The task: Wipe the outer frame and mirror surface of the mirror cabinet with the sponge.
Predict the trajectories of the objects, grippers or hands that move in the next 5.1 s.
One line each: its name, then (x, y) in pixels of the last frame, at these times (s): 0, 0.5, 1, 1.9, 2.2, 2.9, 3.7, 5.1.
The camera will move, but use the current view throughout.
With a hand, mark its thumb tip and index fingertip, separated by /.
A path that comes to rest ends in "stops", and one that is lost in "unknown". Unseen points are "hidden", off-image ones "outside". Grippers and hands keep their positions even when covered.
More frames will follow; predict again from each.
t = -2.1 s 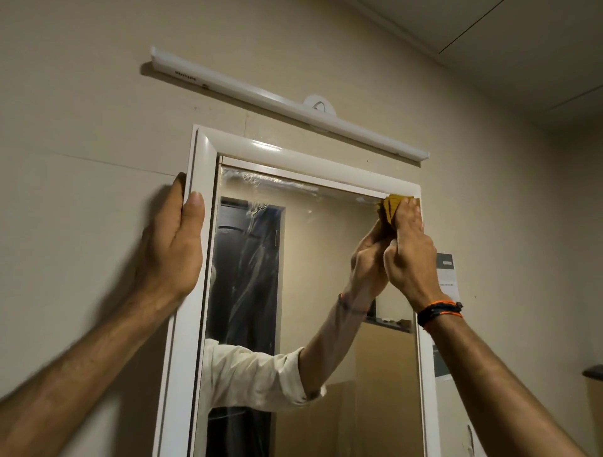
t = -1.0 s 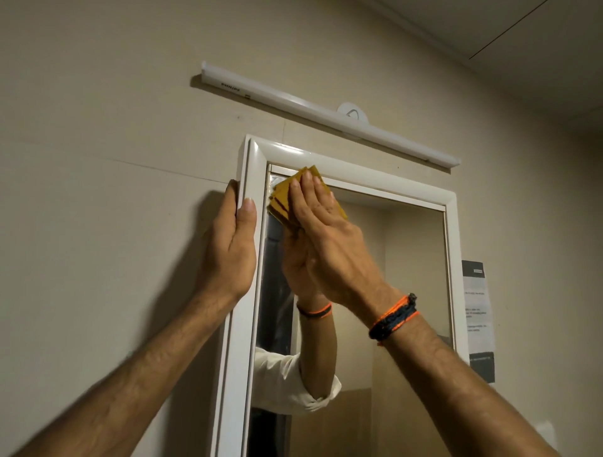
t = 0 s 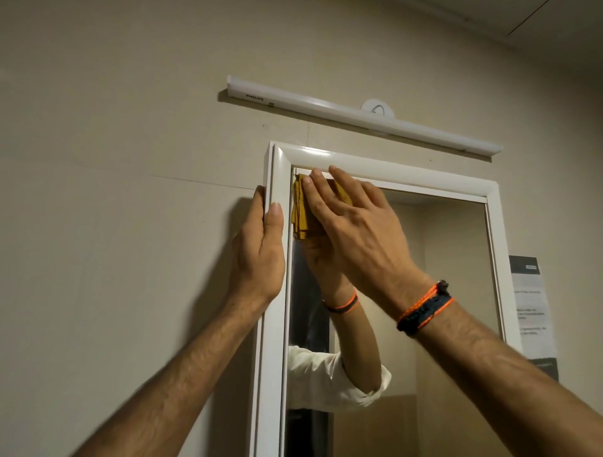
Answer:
folded yellow sponge cloth: (318, 204) (317, 206) (313, 211) (327, 245) (441, 237) (443, 261) (314, 295) (436, 335)
left hand: (274, 205)/(270, 184) (272, 207)/(264, 185) (274, 208)/(265, 186) (271, 239)/(261, 212) (271, 239)/(263, 212) (268, 242)/(261, 213) (268, 268)/(259, 237) (265, 275)/(255, 245)
right hand: (320, 218)/(308, 170) (301, 226)/(308, 177) (307, 232)/(307, 182) (320, 260)/(322, 219) (441, 248)/(449, 215) (441, 273)/(452, 238) (297, 319)/(306, 271) (429, 352)/(444, 311)

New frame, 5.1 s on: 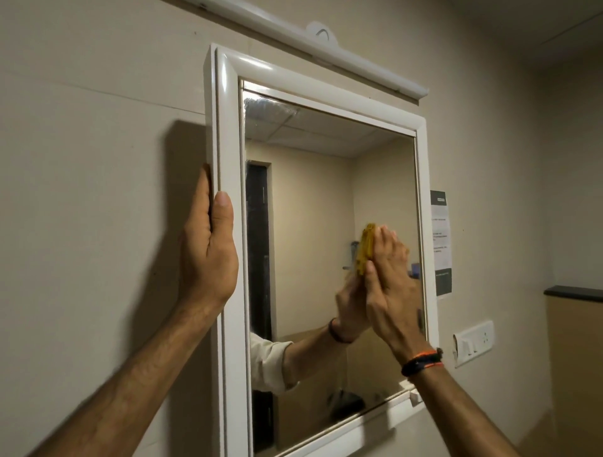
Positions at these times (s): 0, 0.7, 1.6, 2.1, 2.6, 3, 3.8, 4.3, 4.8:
folded yellow sponge cloth: (376, 248) (276, 287) (403, 276) (355, 296) (280, 315) (291, 336) (412, 329) (283, 354) (280, 385)
left hand: (219, 196)/(203, 168) (221, 243)/(203, 209) (218, 244)/(203, 213) (218, 244)/(203, 212) (223, 259)/(205, 225) (222, 283)/(205, 248) (221, 285)/(205, 249) (220, 283)/(206, 250) (225, 330)/(207, 292)
right hand: (370, 261)/(382, 228) (256, 312)/(265, 267) (402, 286)/(412, 256) (343, 312)/(359, 274) (260, 342)/(273, 294) (277, 358)/(285, 311) (404, 342)/(418, 308) (263, 382)/(275, 330) (258, 418)/(268, 364)

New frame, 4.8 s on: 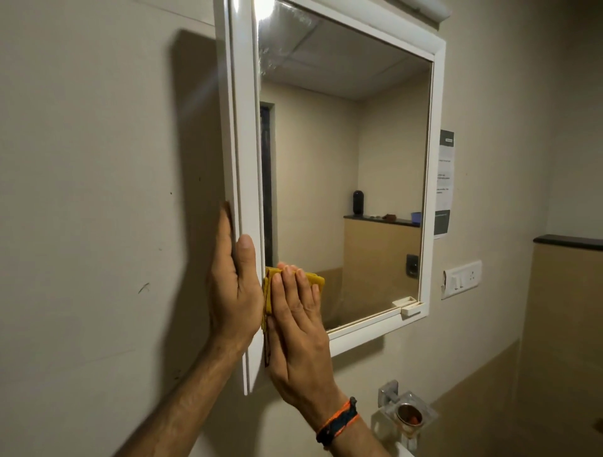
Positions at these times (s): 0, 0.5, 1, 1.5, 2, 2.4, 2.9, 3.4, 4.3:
folded yellow sponge cloth: (291, 289) (397, 262) (408, 273) (323, 312) (299, 318) (400, 278) (388, 278) (297, 305) (314, 342)
left hand: (243, 239)/(224, 207) (239, 238)/(222, 207) (240, 238)/(224, 209) (241, 238)/(224, 209) (240, 239)/(221, 209) (240, 239)/(223, 209) (240, 238)/(222, 209) (240, 238)/(222, 208) (254, 313)/(230, 275)
right hand: (273, 314)/(280, 273) (392, 271)/(409, 243) (398, 284)/(415, 253) (300, 340)/(307, 296) (286, 348)/(283, 306) (392, 287)/(408, 261) (371, 291)/(390, 260) (278, 342)/(276, 288) (320, 378)/(288, 342)

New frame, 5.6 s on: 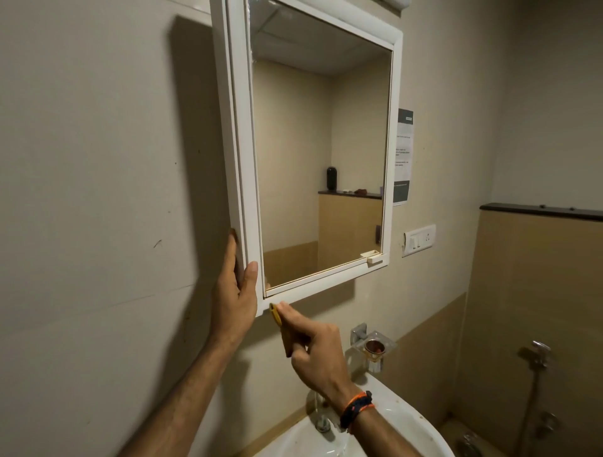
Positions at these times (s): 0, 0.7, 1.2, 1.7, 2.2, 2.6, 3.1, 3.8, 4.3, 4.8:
folded yellow sponge cloth: (280, 318) (274, 306) (277, 341) (289, 411) outside hidden hidden hidden hidden hidden
left hand: (254, 263)/(231, 232) (247, 264)/(232, 235) (248, 297)/(236, 275) (281, 415)/(266, 405) outside unknown
right hand: (299, 345)/(280, 299) (272, 335)/(253, 296) (283, 338)/(276, 312) (292, 396)/(285, 392) outside unknown

